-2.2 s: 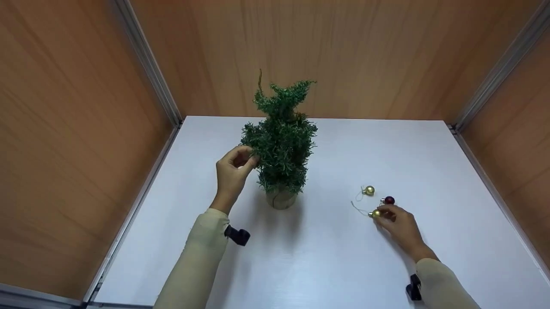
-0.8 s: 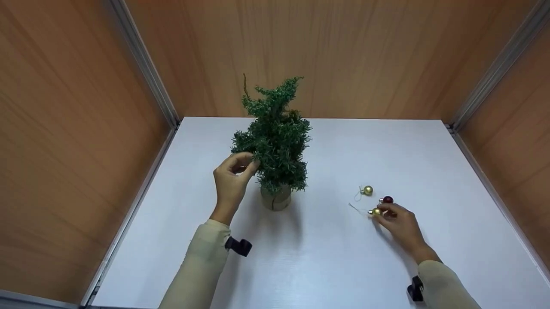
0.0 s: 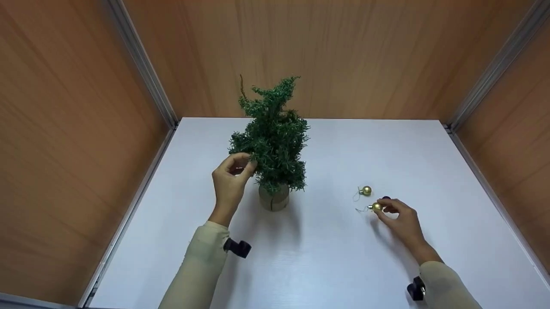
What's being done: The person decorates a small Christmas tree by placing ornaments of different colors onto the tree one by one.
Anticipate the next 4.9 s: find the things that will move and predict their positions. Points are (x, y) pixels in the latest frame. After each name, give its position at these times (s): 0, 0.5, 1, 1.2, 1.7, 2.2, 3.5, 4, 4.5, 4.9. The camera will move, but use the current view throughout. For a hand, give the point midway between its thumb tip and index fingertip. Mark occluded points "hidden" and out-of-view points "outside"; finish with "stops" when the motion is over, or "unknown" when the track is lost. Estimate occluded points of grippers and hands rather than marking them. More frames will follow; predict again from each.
gold ball ornament: (376, 207) (373, 205) (371, 205) (370, 204) (372, 204) (371, 205) (368, 204) (360, 206) (358, 204) (354, 205)
left hand: (249, 159) (248, 159) (239, 161) (237, 162) (242, 163) (243, 166) stops
right hand: (372, 207) (370, 205) (366, 206) (366, 205) (368, 205) (367, 205) (364, 205) (357, 205) (354, 204) (351, 205)

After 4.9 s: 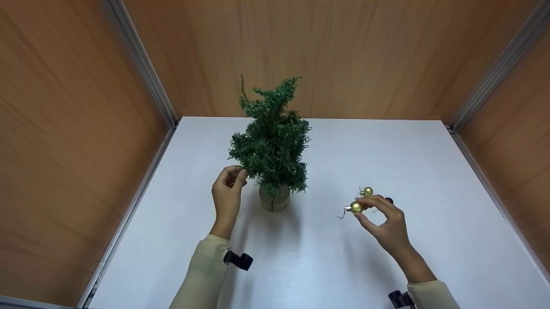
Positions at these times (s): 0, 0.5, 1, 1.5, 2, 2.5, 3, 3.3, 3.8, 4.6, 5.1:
gold ball ornament: (356, 207) (351, 206) (348, 205) (344, 206) (341, 206) (333, 205) (328, 205) (325, 205) (323, 206) (320, 207) (319, 208)
left hand: (241, 170) (239, 172) (242, 177) (257, 189) (272, 197) (280, 200) (285, 201) (290, 203) (302, 210) (307, 212) (305, 213)
right hand: (353, 207) (348, 206) (345, 205) (341, 206) (337, 206) (330, 205) (324, 204) (321, 205) (319, 206) stops

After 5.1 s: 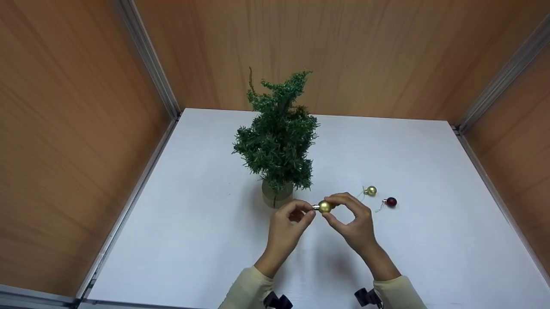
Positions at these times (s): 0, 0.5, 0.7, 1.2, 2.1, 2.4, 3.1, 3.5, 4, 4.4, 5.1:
gold ball ornament: (324, 207) (322, 208) (321, 208) (323, 208) (322, 210) (319, 214) (312, 220) (308, 223) stops
right hand: (320, 206) (317, 207) (318, 207) (319, 206) (318, 210) (316, 213) (307, 219) (304, 223) (301, 224) (304, 216) (303, 216)

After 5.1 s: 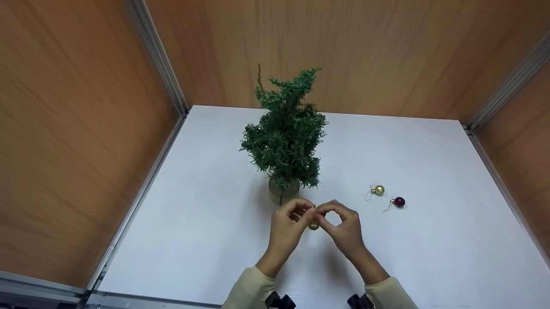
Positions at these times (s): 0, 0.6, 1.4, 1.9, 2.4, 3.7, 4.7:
gold ball ornament: (314, 225) (308, 220) (297, 210) (289, 205) (285, 202) stops
left hand: (311, 208) (304, 205) (290, 198) (281, 192) (277, 187) (273, 178) (275, 184)
right hand: (310, 214) (306, 208) (295, 196) (289, 189) (286, 186) (284, 178) (287, 185)

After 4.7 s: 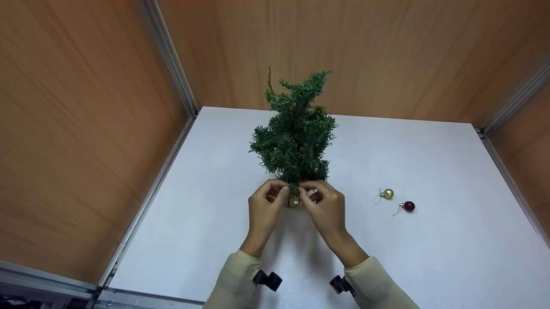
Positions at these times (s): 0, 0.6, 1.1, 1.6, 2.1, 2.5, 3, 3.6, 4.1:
left hand: (284, 186) (283, 187) (274, 179) (267, 167) (270, 161) (274, 158) (274, 157) (271, 154) (271, 151)
right hand: (296, 187) (297, 190) (303, 191) (308, 191) (315, 192) (322, 193) (332, 198) (370, 202) (400, 190)

